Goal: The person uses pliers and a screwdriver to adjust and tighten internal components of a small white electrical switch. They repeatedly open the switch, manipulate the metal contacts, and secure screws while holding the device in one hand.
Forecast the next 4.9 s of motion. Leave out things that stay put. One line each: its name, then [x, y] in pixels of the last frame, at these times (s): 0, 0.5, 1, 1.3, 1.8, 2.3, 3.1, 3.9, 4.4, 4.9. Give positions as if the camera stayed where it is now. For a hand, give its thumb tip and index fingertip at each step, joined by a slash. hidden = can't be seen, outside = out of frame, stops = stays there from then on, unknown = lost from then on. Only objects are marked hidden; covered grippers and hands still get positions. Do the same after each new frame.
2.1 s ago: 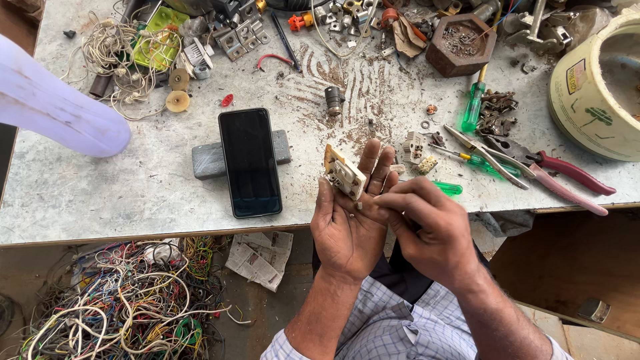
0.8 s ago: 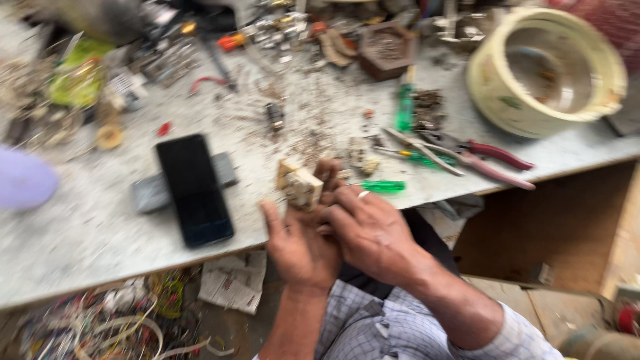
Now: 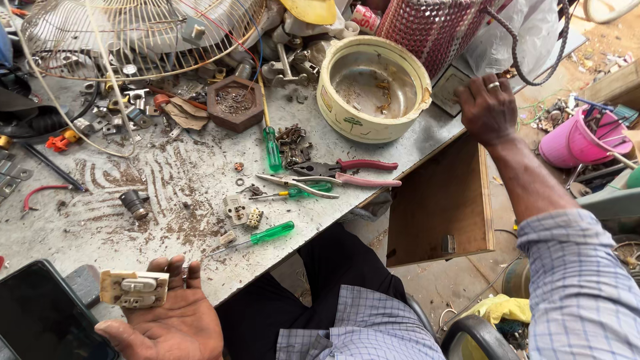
small white electrical switch: [135, 289] [128, 294] [100, 297] [116, 290] [162, 271] [162, 285] [138, 317] outside stops
left hand: [103, 332]/[140, 274] [101, 339]/[125, 280] [122, 308]/[127, 288] [122, 303]/[119, 283] [149, 298]/[140, 264] [159, 309]/[151, 273] [102, 357]/[104, 288] outside/[86, 326] outside/[90, 330] outside/[93, 332]
right hand: [459, 96]/[463, 97] [452, 97]/[461, 99] [408, 210]/[407, 211] [374, 185]/[370, 175] [375, 264]/[375, 254] [316, 316]/[299, 296] [319, 243]/[315, 231] [204, 281]/[188, 278] [184, 267]/[178, 263] [192, 262]/[190, 263]

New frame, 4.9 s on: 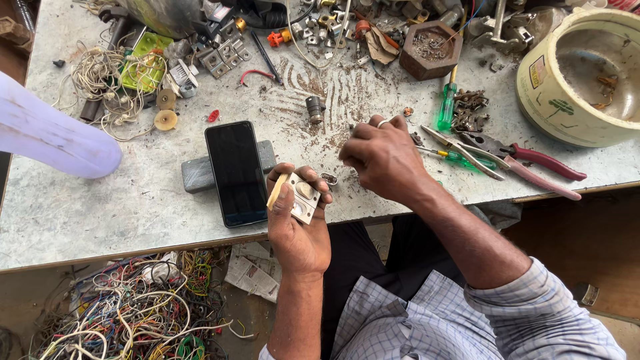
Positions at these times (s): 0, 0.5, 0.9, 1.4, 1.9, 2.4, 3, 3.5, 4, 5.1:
small white electrical switch: [297, 197] [298, 196] [296, 197] [295, 196] [296, 194] [301, 191] [313, 186] [306, 184] [317, 184] [336, 178]
left hand: [283, 188]/[290, 169] [285, 187]/[291, 169] [283, 186]/[289, 168] [284, 187]/[290, 169] [286, 184]/[292, 167] [296, 180]/[298, 165] [315, 198]/[304, 164] [283, 184]/[311, 147] [287, 193]/[308, 147] [303, 179]/[335, 152]
right hand: [348, 162]/[347, 162] [360, 138]/[352, 128] [359, 143]/[362, 135] [359, 146]/[369, 140] [360, 148]/[357, 141] [435, 146]/[429, 140] [522, 136]/[524, 120] [492, 150]/[498, 143] [449, 197]/[459, 186] [498, 181]/[511, 175]

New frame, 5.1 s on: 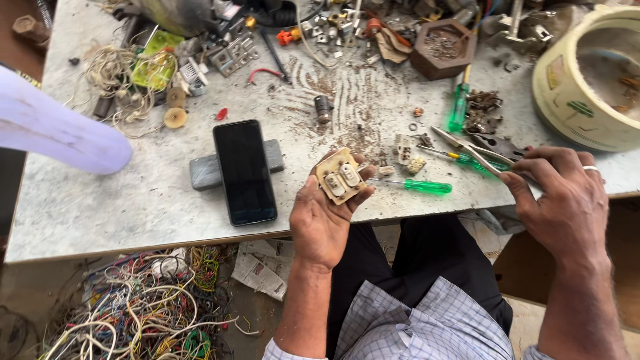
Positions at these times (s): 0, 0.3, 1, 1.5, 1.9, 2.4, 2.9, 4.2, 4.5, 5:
small white electrical switch: [340, 176] [343, 181] [341, 180] [330, 178] [329, 182] [330, 185] [336, 186] [339, 189] stops
green-handled screwdriver with plain steel shaft: [412, 185] [412, 185] [412, 185] [416, 182] [421, 182] [382, 223] [380, 217] [392, 212] [387, 213] [400, 205]
left hand: [306, 176]/[339, 149] [317, 184]/[344, 154] [318, 177]/[344, 154] [301, 177]/[335, 157] [297, 180]/[336, 159] [294, 179]/[336, 159] [309, 183]/[341, 159] [314, 181]/[350, 154] stops
right hand: [505, 180]/[520, 174] [502, 178]/[520, 176] [505, 168]/[515, 161] [439, 194]/[439, 176] [432, 193]/[428, 171] [401, 236]/[389, 217] [401, 230]/[386, 212] [404, 228]/[377, 203] [399, 230]/[376, 202] [393, 214]/[376, 198]

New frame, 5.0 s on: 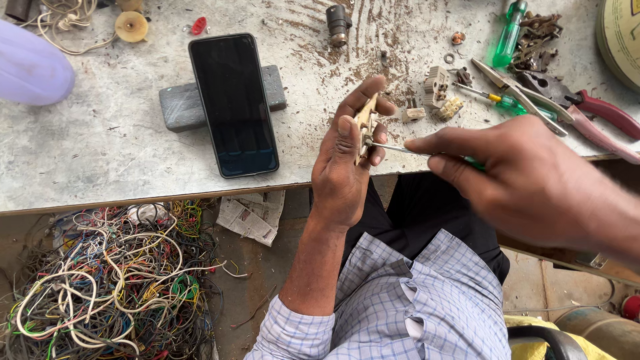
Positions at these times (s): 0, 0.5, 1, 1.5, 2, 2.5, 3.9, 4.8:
green-handled screwdriver with plain steel shaft: [450, 156] [435, 152] [426, 155] [423, 145] [427, 140] [431, 143] stops
left hand: [339, 120]/[376, 84] [340, 121]/[375, 113] [334, 120]/[367, 111] [333, 119]/[366, 109] stops
right hand: [430, 166]/[406, 146] [427, 164]/[411, 149] [439, 161]/[407, 149] [435, 161]/[446, 151] [435, 162]/[454, 134] [444, 147]/[440, 138] [455, 160]/[439, 123] [445, 168]/[458, 132]

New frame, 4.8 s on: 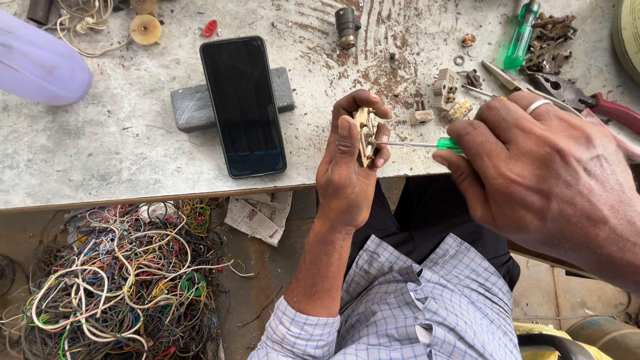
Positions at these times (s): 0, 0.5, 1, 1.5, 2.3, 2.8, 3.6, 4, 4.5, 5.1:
small white electrical switch: [366, 137] [364, 140] [363, 142] [365, 142] [367, 140] [368, 140] [359, 134] [363, 131] [363, 131] [342, 131]
green-handled screwdriver with plain steel shaft: [438, 146] [435, 148] [433, 150] [436, 148] [438, 147] [450, 147] [462, 93] [511, 89] stops
left hand: [341, 121]/[373, 110] [338, 125]/[371, 109] [337, 127]/[371, 111] [341, 125]/[374, 109] [340, 125]/[375, 107] [341, 126]/[375, 105] [321, 127]/[354, 96] [324, 123]/[358, 93] [329, 127]/[357, 90] [304, 140]/[335, 97]
right hand: [451, 171]/[464, 135] [456, 177]/[463, 139] [442, 170]/[450, 142] [449, 166]/[474, 148] [456, 164]/[454, 134] [464, 156]/[452, 141] [450, 103]/[460, 91] [395, 146]/[406, 128] [383, 137]/[391, 133] [396, 124]/[392, 119]

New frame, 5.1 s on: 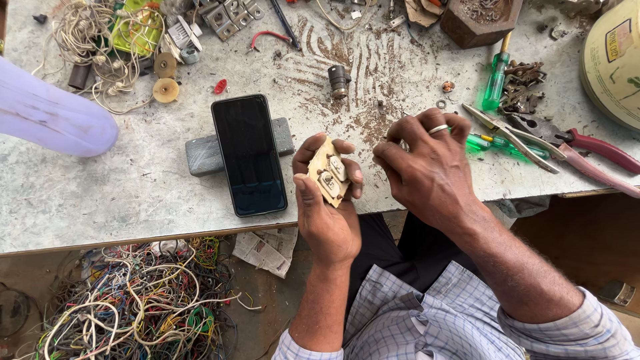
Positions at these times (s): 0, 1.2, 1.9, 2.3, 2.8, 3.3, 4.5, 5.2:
right hand: [382, 161]/[378, 156] [394, 168]/[378, 158] [396, 171]/[375, 151] [401, 149]/[388, 148] [396, 158]/[377, 160] [396, 166]/[392, 161] [384, 157]/[382, 150] [467, 131]/[470, 118]

